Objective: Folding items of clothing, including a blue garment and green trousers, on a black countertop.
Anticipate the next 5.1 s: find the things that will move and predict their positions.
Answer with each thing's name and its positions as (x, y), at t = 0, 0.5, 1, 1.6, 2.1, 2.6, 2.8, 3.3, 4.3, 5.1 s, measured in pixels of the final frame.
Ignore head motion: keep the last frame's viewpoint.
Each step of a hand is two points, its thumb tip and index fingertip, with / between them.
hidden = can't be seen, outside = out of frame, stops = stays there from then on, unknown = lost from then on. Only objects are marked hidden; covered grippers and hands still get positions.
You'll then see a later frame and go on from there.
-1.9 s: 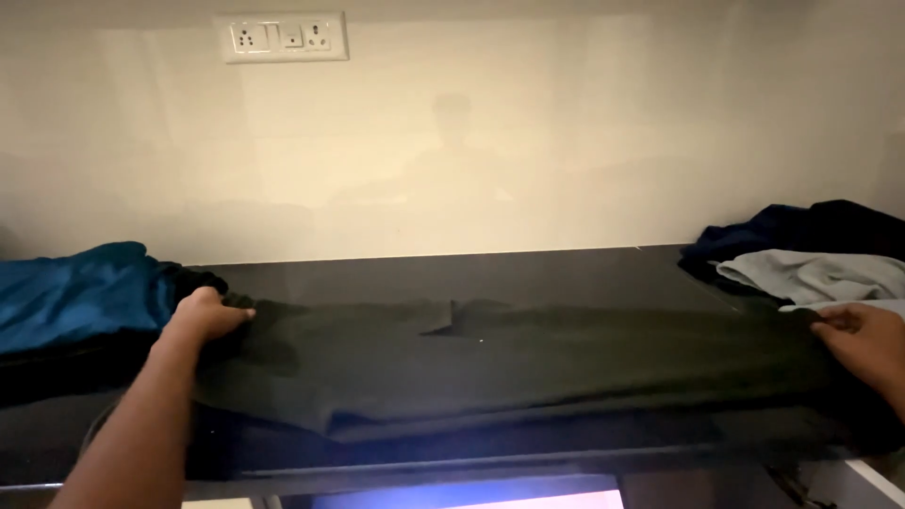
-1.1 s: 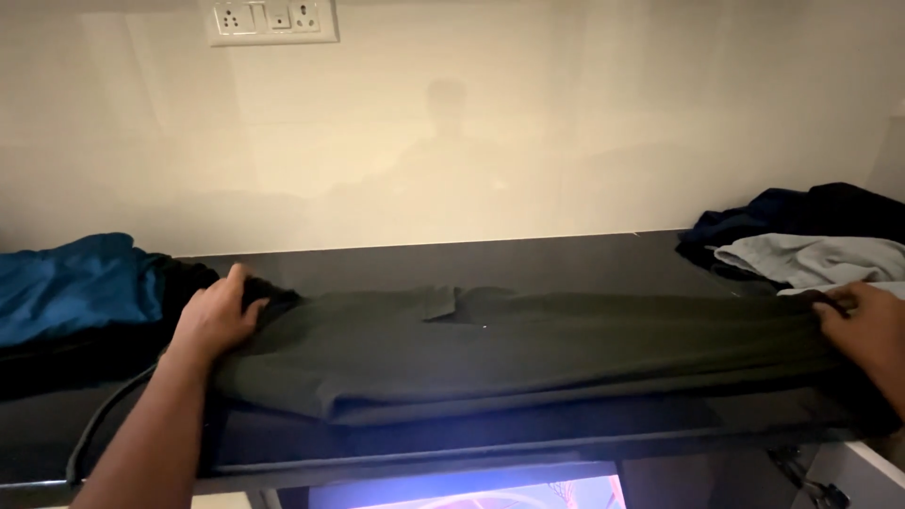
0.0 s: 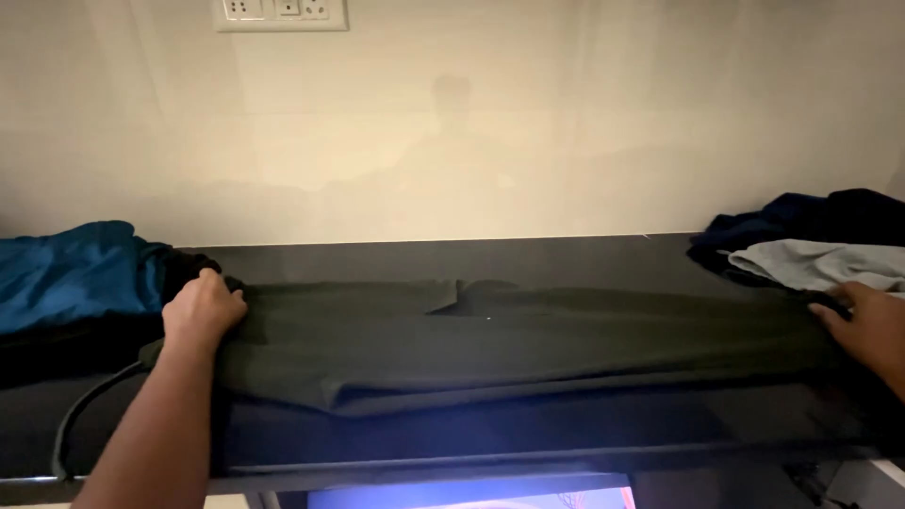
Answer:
dark green trousers: (495, 339) (489, 336) (482, 336) (482, 336) (482, 336) (482, 336) (482, 336) (482, 336) (482, 336) (473, 337)
left hand: (242, 294)/(214, 288) (285, 305)/(273, 295) (316, 301)/(299, 284) (335, 330)/(327, 291) (336, 327)/(328, 291) (339, 324)/(329, 290) (339, 325)/(330, 291) (335, 322)/(324, 289) (455, 382)/(440, 337) (318, 398)/(317, 387)
right hand: (812, 303)/(833, 298) (789, 304)/(793, 294) (704, 289)/(716, 282) (365, 357)/(397, 297) (477, 319)/(497, 279) (611, 307)/(636, 282) (667, 305)/(703, 286) (741, 335)/(715, 316) (696, 323)/(734, 289) (690, 323)/(728, 291)

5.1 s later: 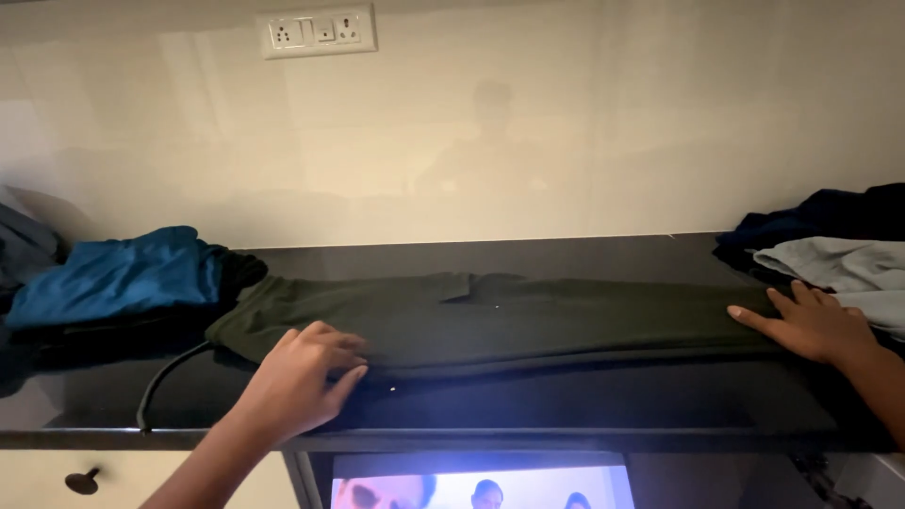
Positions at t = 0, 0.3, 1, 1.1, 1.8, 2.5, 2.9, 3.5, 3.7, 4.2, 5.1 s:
left hand: (359, 375)/(358, 366) (376, 385)/(351, 375) (358, 397)/(369, 377) (353, 394)/(356, 387) (361, 375)/(361, 369) (294, 323)/(285, 292) (270, 323)/(242, 307) (235, 315)/(214, 338) (223, 323)/(209, 336) (345, 325)/(349, 296) (398, 371)/(392, 335)
right hand: (734, 320)/(778, 289) (737, 321)/(782, 289) (738, 320)/(781, 287) (736, 322)/(780, 288) (554, 306)/(560, 277) (394, 377)/(407, 334) (395, 375)/(408, 334) (394, 375)/(409, 333) (394, 375)/(410, 334) (394, 387)/(412, 336) (424, 372)/(450, 332)

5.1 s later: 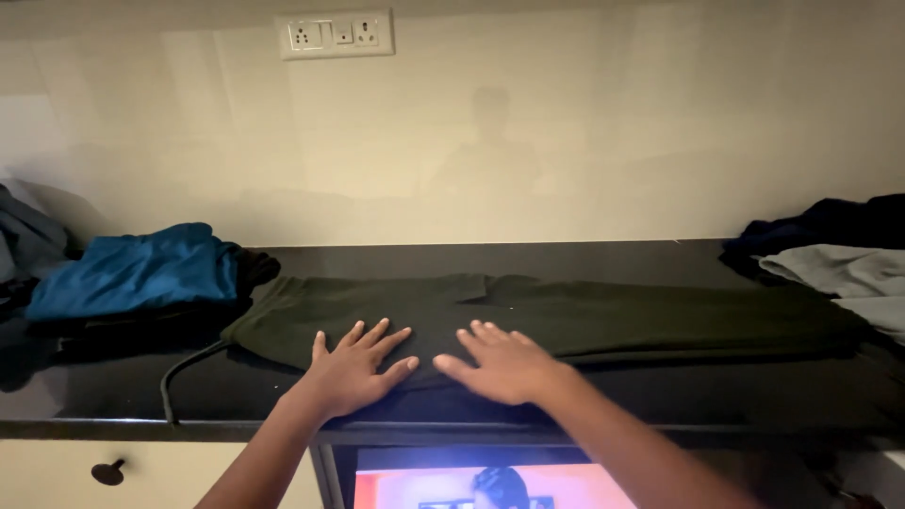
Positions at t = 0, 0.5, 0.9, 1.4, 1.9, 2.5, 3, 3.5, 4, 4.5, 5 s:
dark green trousers: (520, 322) (520, 322) (520, 322) (517, 316) (505, 317) (498, 317) (473, 323) stops
left hand: (412, 366)/(404, 330) (413, 364)/(403, 329) (412, 358)/(403, 324) (535, 296)/(518, 296) (550, 299)/(538, 304) (567, 285)/(558, 294) (564, 270)/(563, 300) (554, 271)/(561, 300) (551, 266)/(569, 298) (565, 276)/(560, 281) (525, 242)/(537, 248)
right hand: (439, 367)/(462, 328) (661, 330)/(680, 308) (776, 312)/(803, 295) (799, 313)/(848, 330) (801, 317)/(838, 321) (693, 247)/(716, 235) (573, 311)/(565, 284) (566, 300)/(573, 285) (560, 293)/(564, 271) (548, 345)/(545, 330) (541, 318)/(560, 325)

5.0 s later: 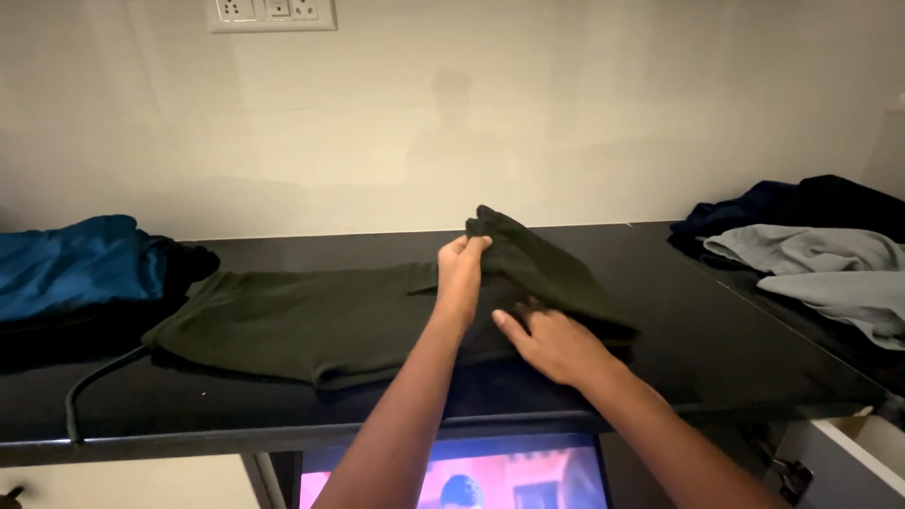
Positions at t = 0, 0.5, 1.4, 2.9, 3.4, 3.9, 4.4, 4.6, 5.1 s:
dark green trousers: (431, 318) (448, 311) (474, 316) (466, 319) (476, 316) (478, 315) (485, 311) stops
left hand: (484, 237)/(496, 243) (454, 233)/(463, 239) (424, 249)/(429, 260) (340, 298)/(336, 314) (353, 289)/(337, 291) (347, 288)/(330, 295) (394, 320)/(393, 291) (398, 317)/(384, 291) (508, 296)/(534, 279)
right hand: (500, 316)/(520, 321) (549, 317)/(579, 317) (570, 316)/(582, 288) (558, 333)/(572, 335) (579, 328)/(592, 334) (597, 301)/(604, 308) (532, 312)/(557, 273) stops

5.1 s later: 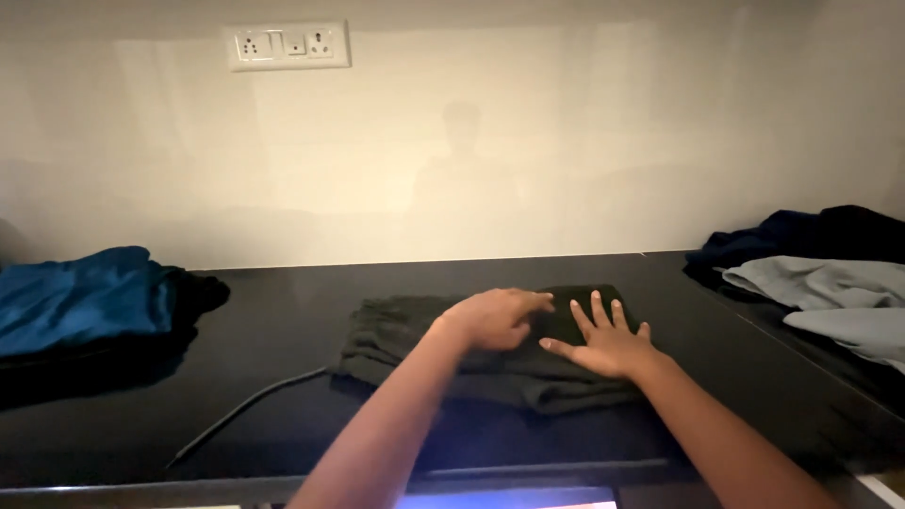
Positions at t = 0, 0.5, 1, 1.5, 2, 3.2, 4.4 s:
left hand: (523, 327)/(549, 309) (529, 334)/(540, 312) (533, 335)/(542, 308) (482, 307)/(465, 288) (527, 318)/(528, 289) (527, 334)/(523, 311) (438, 323)/(422, 294)
right hand: (544, 348)/(574, 303) (553, 321)/(594, 272) (548, 315)/(585, 280) (545, 318)/(583, 281) (540, 325)/(580, 282) (546, 317)/(593, 276) (540, 334)/(567, 295)

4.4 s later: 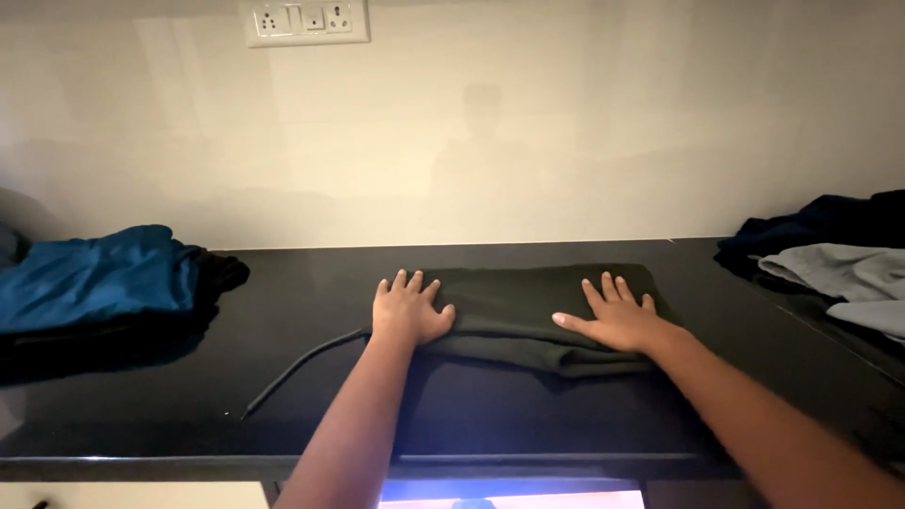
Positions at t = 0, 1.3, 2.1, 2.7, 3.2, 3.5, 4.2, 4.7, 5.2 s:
left hand: (451, 309)/(434, 278) (554, 373)/(564, 329) (564, 366)/(542, 355) (566, 372)/(553, 372) (463, 295)/(444, 286) (442, 308)/(430, 276) (443, 313)/(419, 290) (415, 293)/(409, 279) (420, 299)/(382, 296)
right hand: (559, 322)/(588, 281) (599, 325)/(625, 287) (597, 324)/(624, 287) (597, 323)/(624, 286) (598, 323)/(625, 287) (600, 323)/(626, 286) (601, 325)/(619, 290) (603, 325)/(621, 291) (605, 328)/(626, 295)

